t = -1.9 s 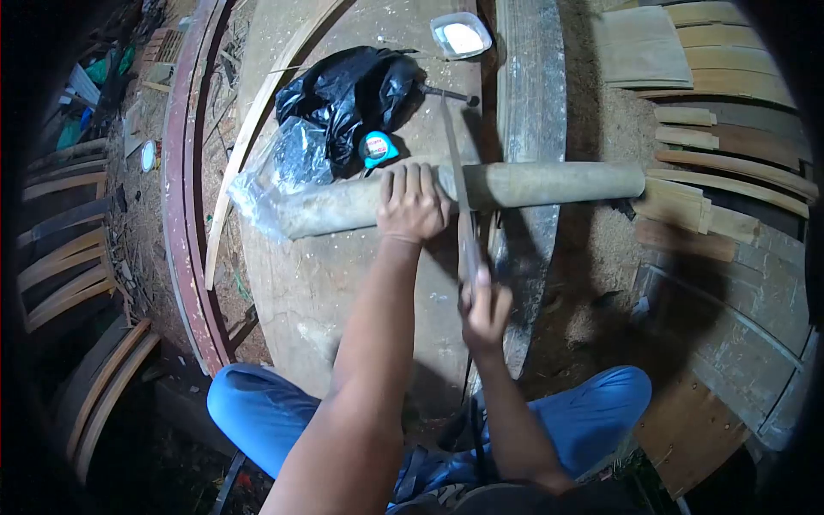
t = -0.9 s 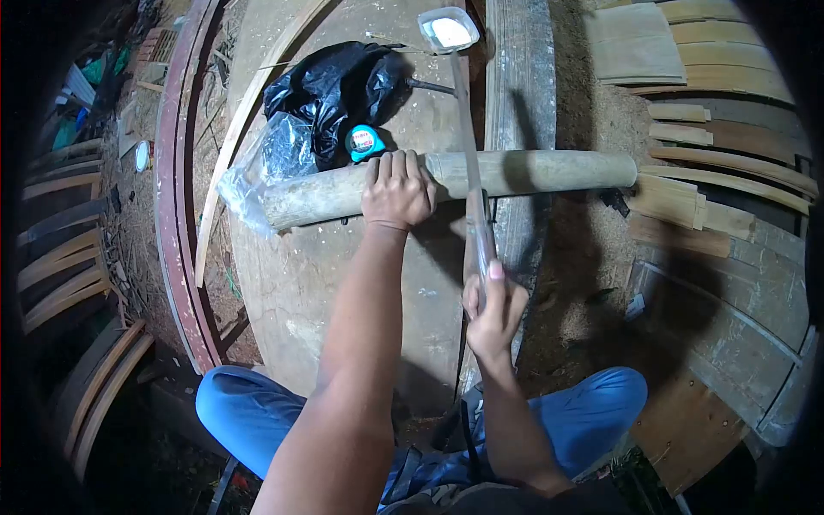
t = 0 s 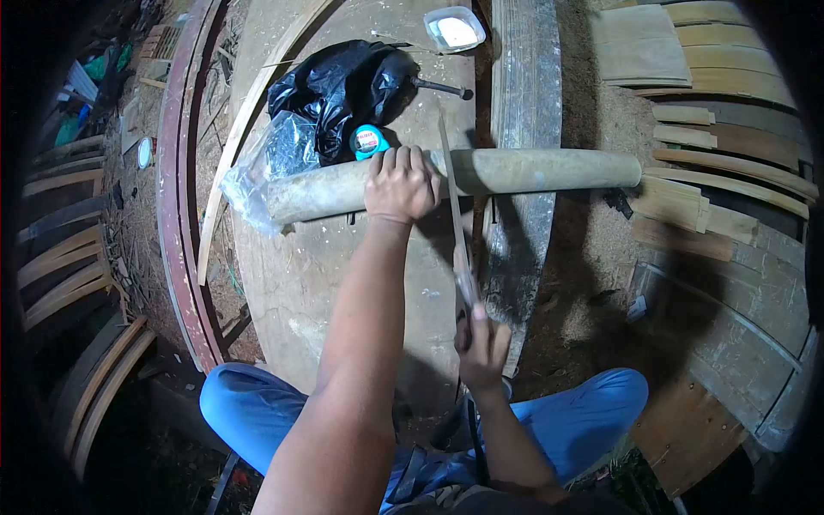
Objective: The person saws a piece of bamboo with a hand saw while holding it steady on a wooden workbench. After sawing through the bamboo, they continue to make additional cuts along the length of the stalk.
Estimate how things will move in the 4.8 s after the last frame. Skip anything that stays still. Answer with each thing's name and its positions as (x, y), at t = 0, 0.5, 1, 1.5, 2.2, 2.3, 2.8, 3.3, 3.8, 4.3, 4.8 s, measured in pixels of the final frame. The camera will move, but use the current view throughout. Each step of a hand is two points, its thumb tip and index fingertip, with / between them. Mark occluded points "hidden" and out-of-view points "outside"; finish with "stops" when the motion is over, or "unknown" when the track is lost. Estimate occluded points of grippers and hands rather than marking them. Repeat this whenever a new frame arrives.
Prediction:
bamboo stalk: (458, 173) (460, 169) (461, 171) (449, 175) (451, 189) (458, 193) (465, 215) (454, 225) (466, 208) (471, 214) (474, 222)
hand saw: (460, 238) (462, 227) (459, 189) (456, 186) (465, 223) (468, 236) (478, 258) (467, 259) (485, 257) (485, 262) (483, 264)
left hand: (427, 166)/(416, 151) (426, 163)/(418, 153) (428, 160)/(418, 151) (428, 159)/(416, 156) (420, 223)/(395, 171) (419, 224)/(399, 172) (421, 256)/(396, 202) (426, 253)/(397, 196) (444, 231)/(421, 184) (433, 242)/(415, 193) (433, 242)/(419, 193)
right hand: (465, 312)/(465, 319) (489, 292)/(469, 334) (479, 222)/(467, 268) (494, 222)/(488, 271) (497, 260)/(489, 295) (498, 270)/(489, 304) (508, 290)/(494, 318) (492, 296)/(485, 324) (509, 299)/(494, 327) (508, 305)/(496, 335) (503, 303)/(492, 332)

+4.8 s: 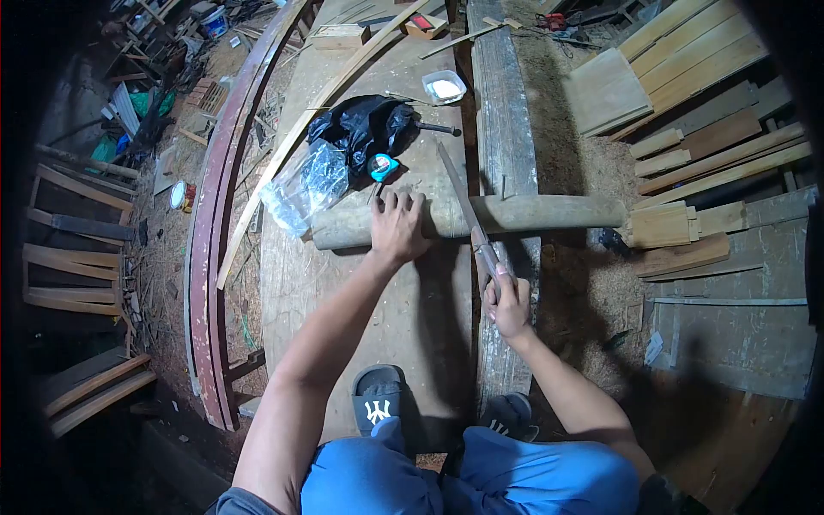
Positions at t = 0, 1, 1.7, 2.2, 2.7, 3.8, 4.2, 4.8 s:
bamboo stalk: (469, 216) (462, 196) stops
hand saw: (475, 228) (476, 227) (478, 236) (484, 250) (476, 237) (462, 201) (459, 189) (481, 216)
left hand: (435, 238)/(422, 193) (446, 224)/(417, 190) stops
right hand: (498, 262)/(494, 299) (503, 260)/(496, 300) (501, 274)/(501, 314) (507, 289)/(505, 329) (499, 282)/(500, 319) (479, 230)/(476, 263) (482, 214)/(483, 250) (502, 258)/(505, 241)

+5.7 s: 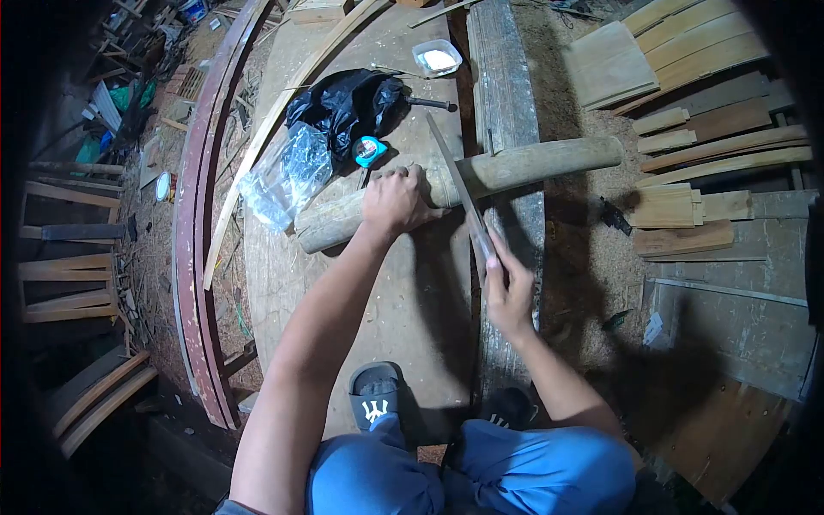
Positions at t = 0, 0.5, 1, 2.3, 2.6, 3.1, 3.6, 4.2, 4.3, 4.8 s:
bamboo stalk: (458, 180) (461, 182) (464, 175) (454, 183) (451, 173) (454, 181) (461, 240) (456, 190) stops
hand saw: (471, 214) (479, 230) (484, 219) (472, 227) (475, 220) (483, 211) (492, 261) (499, 263) stops
left hand: (444, 212)/(412, 176) (443, 210)/(415, 173) (438, 205)/(413, 166) (432, 215)/(405, 178) (432, 209)/(401, 172) (430, 216)/(400, 178) (408, 264)/(399, 210) (413, 223)/(394, 177) (402, 229)/(391, 177) (399, 249)/(385, 195)
right hand: (491, 256)/(491, 231) (504, 277)/(503, 249) (504, 277)/(521, 249) (496, 270)/(499, 292) (500, 258)/(504, 283) (512, 260)/(512, 280) (515, 304)/(521, 323) stops

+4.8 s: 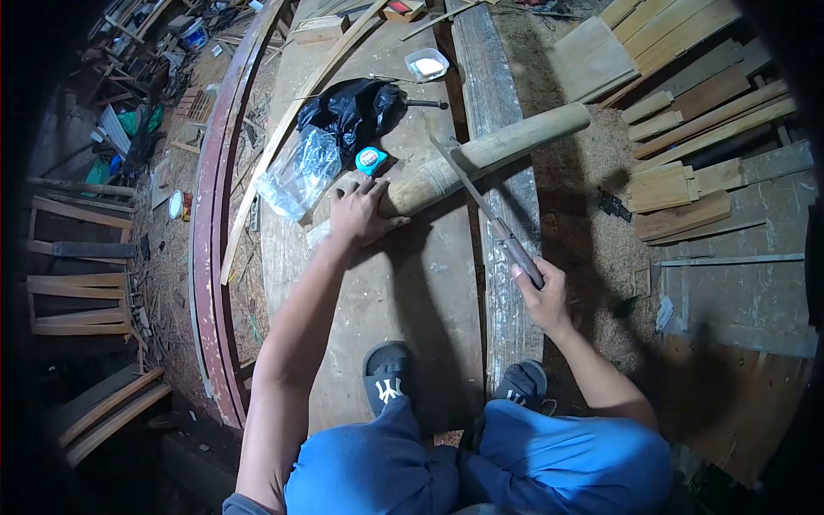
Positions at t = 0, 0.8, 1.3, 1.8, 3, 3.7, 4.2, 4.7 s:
bamboo stalk: (451, 169) (445, 156) (445, 160) (445, 172) (427, 178) stops
hand saw: (493, 219) (489, 217) (484, 221) (483, 218) (436, 214) (433, 202) (428, 192) (437, 229)
left hand: (404, 225)/(389, 179) (393, 211)/(377, 166) (394, 214)/(378, 169) (415, 214)/(390, 171) (395, 161)/(386, 176) stops
right hand: (515, 266)/(520, 277) (511, 262)/(521, 280) (506, 266)/(514, 280) (512, 254)/(520, 274) (448, 258)/(444, 278) (446, 240)/(446, 265) (438, 225)/(440, 257) (445, 270)/(444, 294)

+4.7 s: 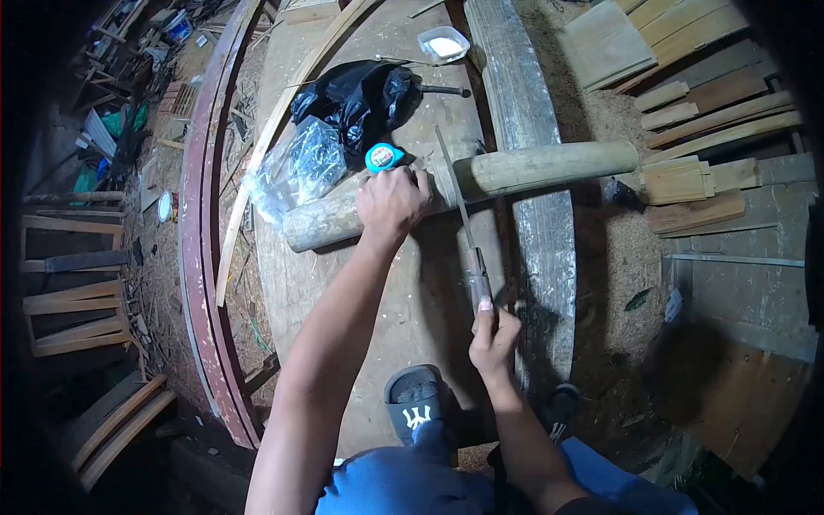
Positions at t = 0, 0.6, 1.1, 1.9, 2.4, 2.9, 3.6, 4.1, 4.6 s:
hand saw: (471, 247) (478, 258) (475, 247) (469, 227) (479, 264) (478, 254) (468, 218) (476, 246) (479, 252)
right hand: (483, 297)/(479, 322) (491, 299)/(489, 331) (491, 296)/(487, 328) (484, 280)/(480, 306) (489, 311)/(484, 334) (489, 303)/(485, 326) (482, 266)/(481, 297) (490, 294)/(486, 326) (493, 299)/(489, 332)

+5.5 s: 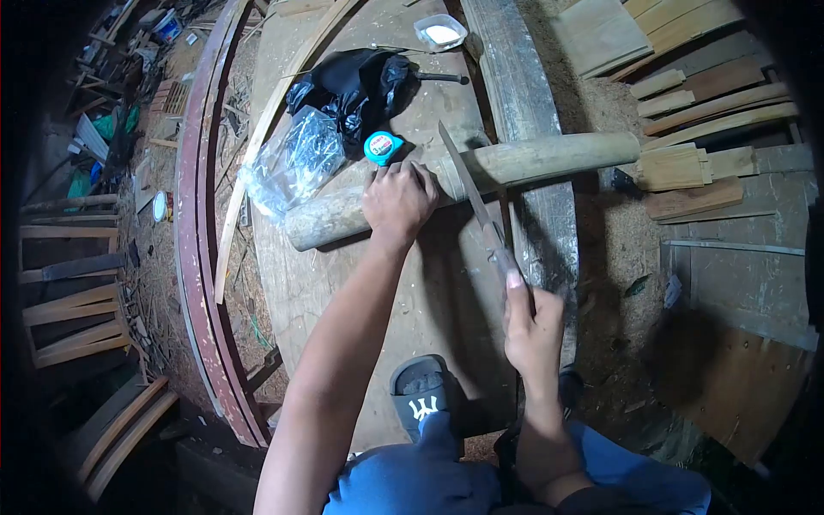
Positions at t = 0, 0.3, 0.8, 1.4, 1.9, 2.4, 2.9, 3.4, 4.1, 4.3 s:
hand saw: (488, 227) (470, 185) (474, 196) (483, 211) (485, 225) (486, 218) (486, 201) (475, 191) (490, 231) (476, 184)
left hand: (418, 163)/(409, 172) (420, 161)/(411, 167) (420, 163)/(410, 172) (437, 208)/(414, 151) (433, 211)/(415, 162) (431, 207)/(415, 166) (434, 207)/(421, 159) stops
right hand: (511, 269)/(511, 316) (484, 206)/(489, 241) (491, 219)/(498, 262) (499, 266)/(512, 228) (504, 284)/(511, 245) (499, 263)/(509, 224) (502, 241)/(512, 207) (487, 232)/(498, 200) (501, 282)/(511, 243) (492, 218)/(500, 188)

